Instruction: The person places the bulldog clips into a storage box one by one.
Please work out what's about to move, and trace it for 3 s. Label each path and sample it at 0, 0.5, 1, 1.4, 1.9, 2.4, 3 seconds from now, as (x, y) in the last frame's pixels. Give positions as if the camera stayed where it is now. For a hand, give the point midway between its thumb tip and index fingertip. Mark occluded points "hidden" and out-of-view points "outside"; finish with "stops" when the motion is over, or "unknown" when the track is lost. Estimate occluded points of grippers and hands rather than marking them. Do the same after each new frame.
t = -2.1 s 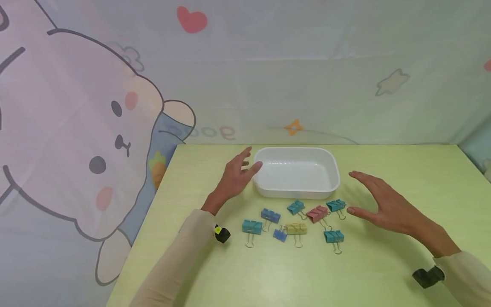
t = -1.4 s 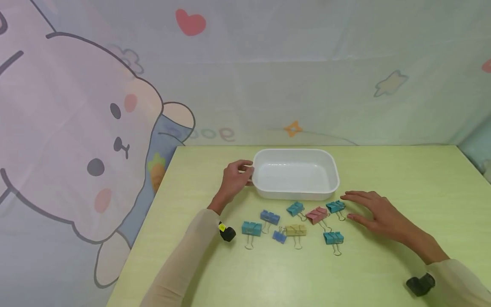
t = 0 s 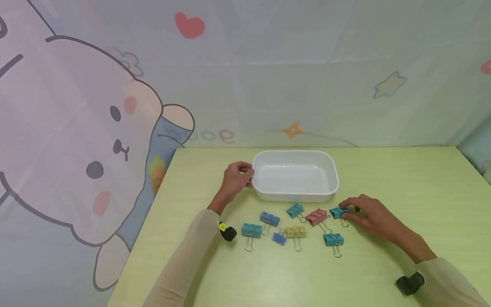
teal bulldog clip: (339, 212) (339, 211) (335, 191) (324, 165) (306, 153) (297, 171) (317, 182)
right hand: (334, 208) (335, 208) (334, 190) (323, 166) (306, 153) (300, 150) (308, 169)

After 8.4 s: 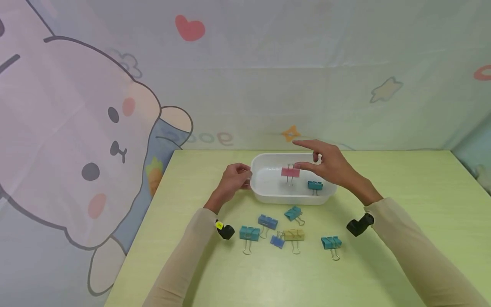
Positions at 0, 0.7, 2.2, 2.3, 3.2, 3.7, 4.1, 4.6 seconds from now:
pink bulldog clip: (290, 172) (290, 186) stops
teal bulldog clip: (331, 242) (331, 242) (331, 243) (332, 243) (335, 211) (326, 178) (307, 159) (292, 150)
right hand: (291, 156) (306, 182) (327, 239) (327, 239) (332, 210) (324, 178) (306, 160) (291, 150)

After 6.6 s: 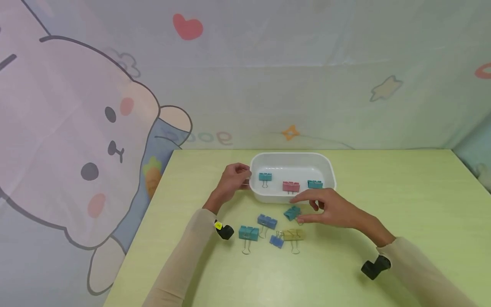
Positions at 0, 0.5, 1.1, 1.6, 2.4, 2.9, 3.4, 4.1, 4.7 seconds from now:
teal bulldog clip: (292, 213) (292, 214) (292, 214) (293, 216) (294, 219) (293, 214) (288, 182) (277, 150) (277, 148)
right hand: (291, 208) (288, 215) (287, 212) (287, 214) (288, 216) (287, 212) (285, 182) (273, 153) (272, 149)

